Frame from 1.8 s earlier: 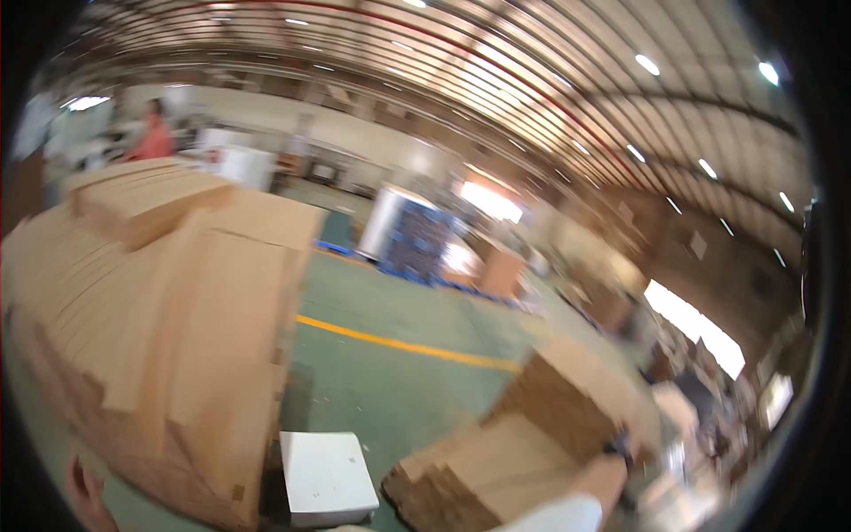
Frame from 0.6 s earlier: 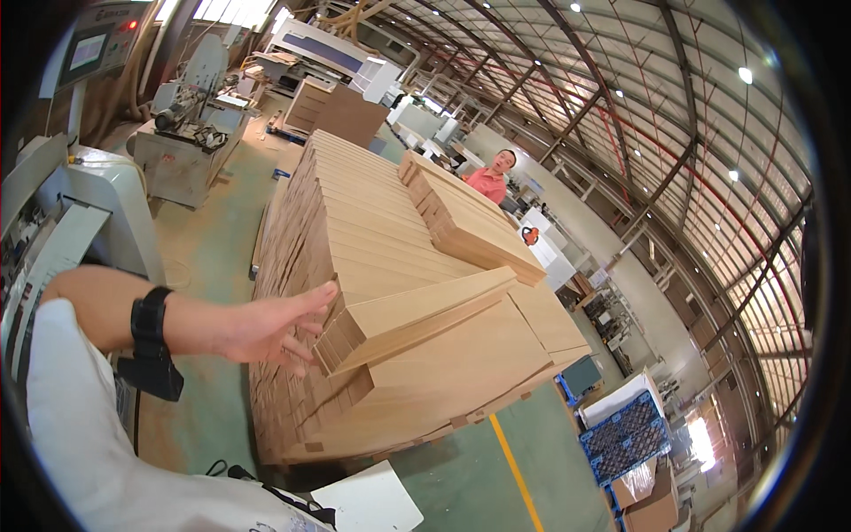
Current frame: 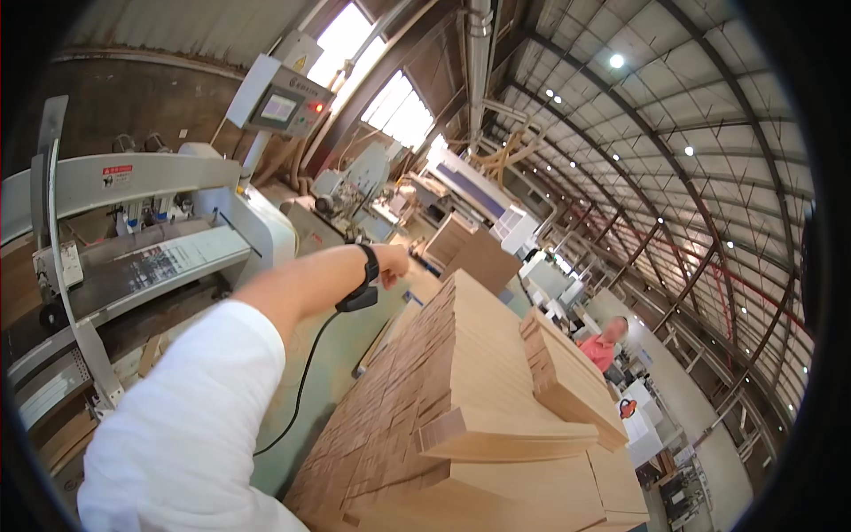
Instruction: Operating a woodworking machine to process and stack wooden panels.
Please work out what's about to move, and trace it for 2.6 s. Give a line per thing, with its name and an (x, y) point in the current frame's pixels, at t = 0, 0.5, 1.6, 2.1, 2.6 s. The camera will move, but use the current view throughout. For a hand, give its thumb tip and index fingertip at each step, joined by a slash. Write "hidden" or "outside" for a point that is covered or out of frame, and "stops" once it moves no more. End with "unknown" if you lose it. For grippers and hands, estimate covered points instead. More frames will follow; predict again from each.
bundle of long tan wooden strips: (505, 438) (505, 438) (506, 437) (484, 440) (181, 416)
left hand: (404, 277)/(396, 284) (404, 271)/(406, 264) (490, 411)/(461, 424) (466, 431)/(443, 429) unknown
right hand: outside outside outside (462, 513)/(415, 484) (386, 458)/(347, 420)

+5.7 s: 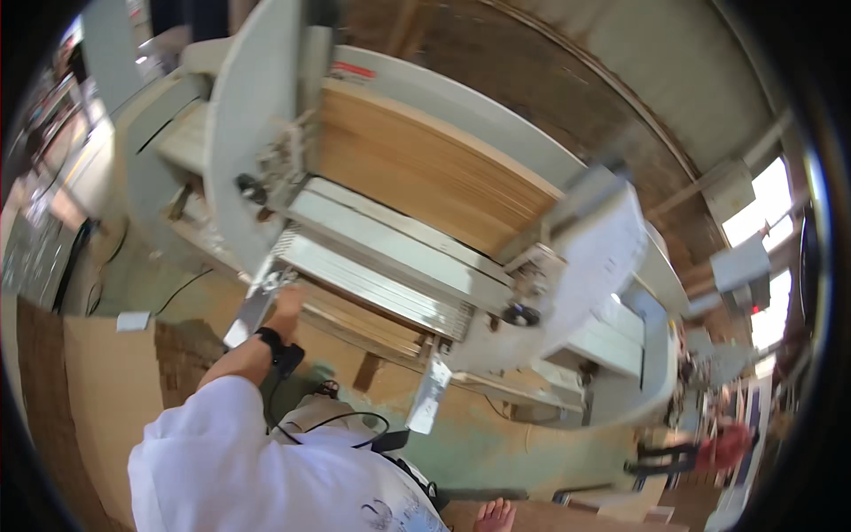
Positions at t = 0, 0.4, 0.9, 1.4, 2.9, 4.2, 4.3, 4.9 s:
bundle of white-edged notched slats: (372, 283) (372, 283) (372, 283) (373, 291) (353, 448) hidden hidden (240, 378)
left hand: (307, 290)/(305, 291) (311, 237)/(303, 227) (314, 245)/(312, 239) (348, 313)/(364, 273) (378, 490)/(408, 497) (258, 477)/(248, 463) (258, 481)/(247, 467) (303, 450)/(293, 422)
right hand: (516, 512)/(507, 502) (491, 482)/(479, 481) (471, 411)/(462, 411) (471, 456)/(461, 456) (387, 458)/(371, 458) (434, 424)/(449, 400) (432, 424)/(449, 399) (313, 447)/(309, 415)

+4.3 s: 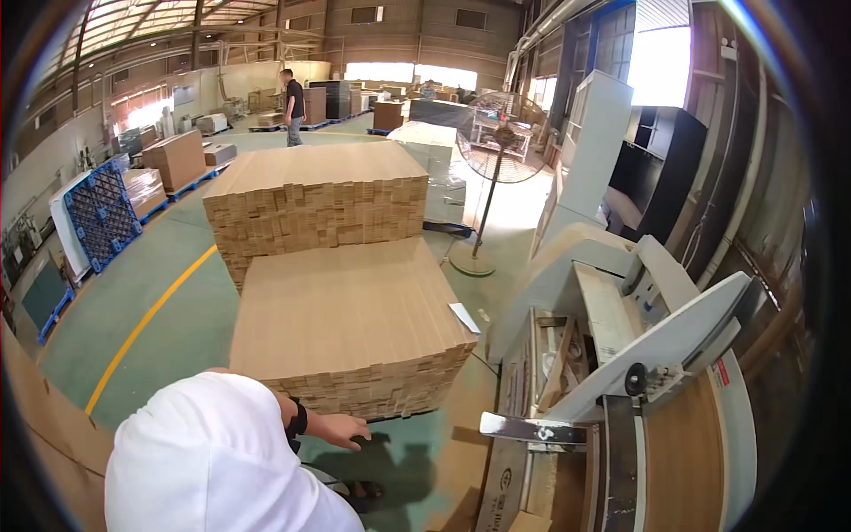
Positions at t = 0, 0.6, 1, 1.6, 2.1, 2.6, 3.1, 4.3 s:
bundle of white-edged notched slats: hidden (508, 436) (399, 276) (248, 334) (263, 352) (269, 345) (254, 360) (274, 346)
left hand: (356, 450)/(367, 439) (411, 494)/(432, 480) (346, 347)/(347, 309) (211, 342)/(215, 325) (232, 331)/(243, 334) (245, 329)/(250, 341) (227, 335)/(234, 344) (241, 324)/(241, 332)
right hand: outside (438, 504)/(463, 493) (335, 307)/(353, 299) (214, 322)/(219, 322) (232, 323)/(236, 325) (239, 322)/(253, 324) (231, 334)/(239, 330) (261, 326)/(264, 311)

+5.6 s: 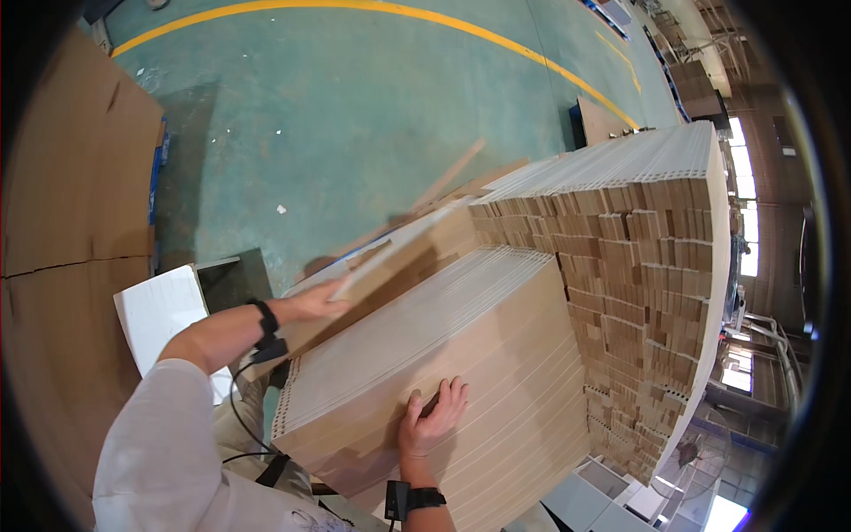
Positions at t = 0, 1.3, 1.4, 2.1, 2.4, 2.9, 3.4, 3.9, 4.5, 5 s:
bundle of white-edged notched slats: (366, 277) (386, 287) (386, 288) hidden hidden hidden hidden hidden hidden hidden
left hand: (349, 307)/(355, 276) (366, 309)/(369, 285) (373, 316)/(375, 292) (325, 313)/(330, 318) (291, 343)/(290, 354) (339, 461)/(327, 455) outside outside outside unknown
right hand: (419, 395)/(447, 384) (417, 401)/(448, 388) (411, 399)/(443, 385) (407, 390)/(444, 381) (401, 487)/(418, 481) outside (187, 506)/(190, 499) (142, 488)/(147, 485) (97, 473)/(99, 467) (57, 428)/(61, 425)

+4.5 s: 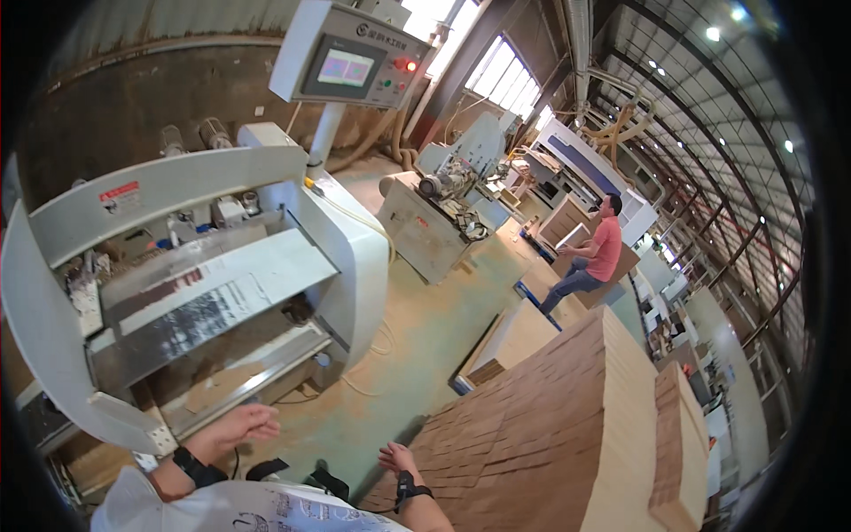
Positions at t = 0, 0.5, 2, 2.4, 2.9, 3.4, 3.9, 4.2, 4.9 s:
left hand: (266, 414)/(275, 415) (439, 316)/(444, 323) (499, 219)/(499, 226) (493, 217)/(494, 222) (504, 219)/(500, 220) (496, 205)/(494, 202) (490, 200)/(491, 194) (502, 202)/(500, 194) (550, 227)/(549, 232)
right hand: (389, 443)/(386, 445) (459, 434)/(453, 437) (516, 320)/(510, 330) (520, 305)/(515, 311) (539, 312)/(534, 320) unknown

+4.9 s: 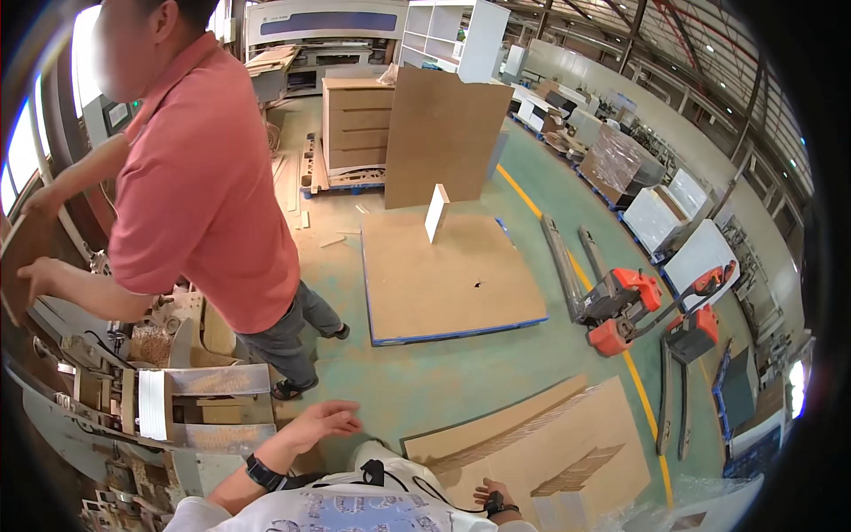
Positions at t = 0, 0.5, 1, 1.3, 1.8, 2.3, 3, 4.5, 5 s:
stack of short white-edged boards: (437, 209) (437, 209) (437, 209) (437, 209) (439, 208) (437, 208) (423, 238) (425, 239) (430, 239)
left hand: (348, 413)/(359, 407) (404, 312)/(412, 320) (420, 261)/(423, 265) (424, 213)/(427, 223) (434, 205)/(433, 215) (427, 205)/(431, 213) (415, 225)/(420, 235) (412, 252)/(420, 257) (415, 243)/(425, 247)
right hand: (487, 477)/(481, 484) (471, 394)/(471, 399) (503, 299)/(503, 310) (496, 225)/(495, 238) (457, 204)/(452, 214) (443, 200)/(435, 210) (429, 242)/(424, 250) (438, 220)/(433, 228) (443, 231)/(441, 240)

